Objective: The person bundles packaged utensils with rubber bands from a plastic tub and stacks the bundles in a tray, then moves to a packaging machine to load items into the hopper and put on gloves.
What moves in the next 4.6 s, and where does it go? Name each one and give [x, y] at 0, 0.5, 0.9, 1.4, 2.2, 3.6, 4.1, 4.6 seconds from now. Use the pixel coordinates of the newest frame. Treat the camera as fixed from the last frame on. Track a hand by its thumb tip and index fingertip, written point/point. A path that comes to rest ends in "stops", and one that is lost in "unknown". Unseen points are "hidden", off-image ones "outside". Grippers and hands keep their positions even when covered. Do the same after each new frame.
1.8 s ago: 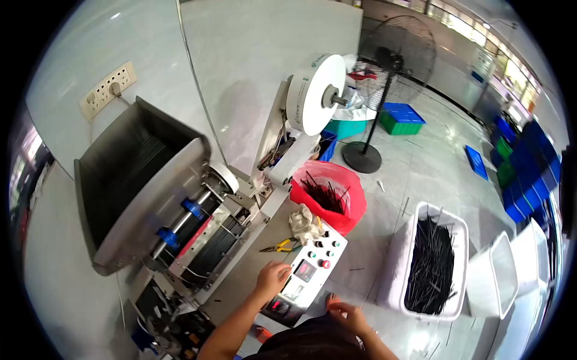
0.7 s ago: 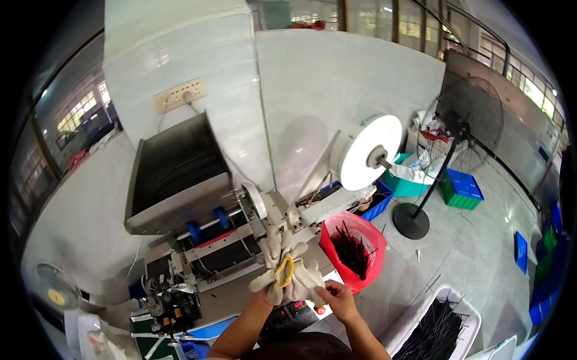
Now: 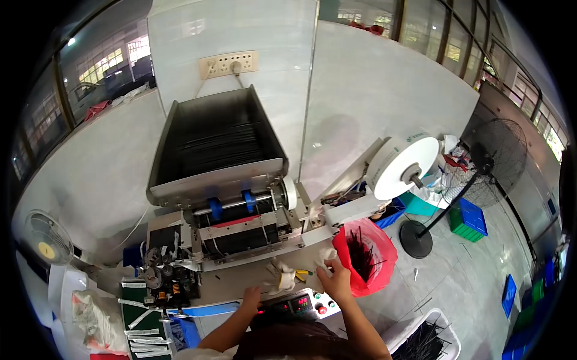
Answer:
white work glove: [326, 259] [288, 286] [271, 284] [272, 285] [247, 301] [273, 310] [301, 330] [318, 343]
white work glove with yellow cuff: [281, 277] [281, 277] [281, 277] [281, 277] [281, 277] hidden [329, 314] [333, 330]
left hand: [265, 284]/[265, 285] [285, 293]/[283, 285] [280, 288]/[277, 297] [287, 277]/[288, 275] [257, 287]/[257, 284] [293, 310]/[293, 307] [322, 331]/[322, 318] [336, 341]/[336, 337]
right hand: [317, 269]/[325, 265] [289, 296]/[291, 293] [298, 297]/[302, 297] [271, 319]/[276, 318] [251, 327]/[255, 325] [287, 316]/[287, 304] [322, 319]/[323, 311] [323, 326]/[322, 324]

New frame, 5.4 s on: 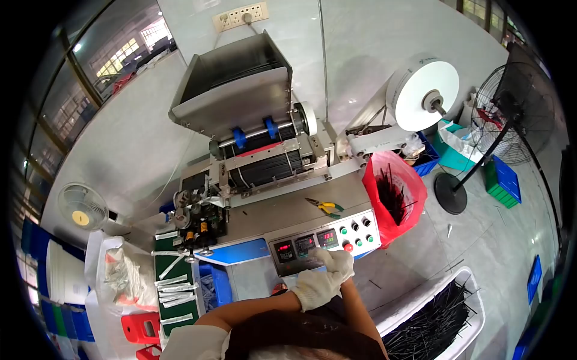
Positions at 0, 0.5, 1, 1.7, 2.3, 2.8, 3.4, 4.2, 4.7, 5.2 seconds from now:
white work glove: [315, 289] [299, 273] [276, 262] [306, 275] [231, 290] [225, 311] [159, 263] [109, 254] [118, 278] [90, 246]
white work glove with yellow cuff: [336, 264] [317, 240] [311, 269] [320, 248] [338, 245] [337, 256] hidden hidden [223, 265] [237, 290]
left hand: [331, 287]/[330, 280] [319, 268]/[317, 254] [291, 244]/[293, 247] [334, 275]/[326, 269] [252, 282]/[248, 286] [238, 299]/[236, 299] [161, 252]/[163, 255] [101, 244]/[98, 246] [126, 274]/[118, 272] [89, 240]/[84, 241]
right hand: [318, 255]/[318, 248] [309, 231]/[312, 224] [300, 261]/[291, 248] [336, 239]/[330, 229] [333, 242]/[342, 228] [328, 248]/[334, 239] [261, 283]/[263, 288] [236, 267]/[243, 266] [226, 266]/[239, 263] [237, 285]/[256, 285]

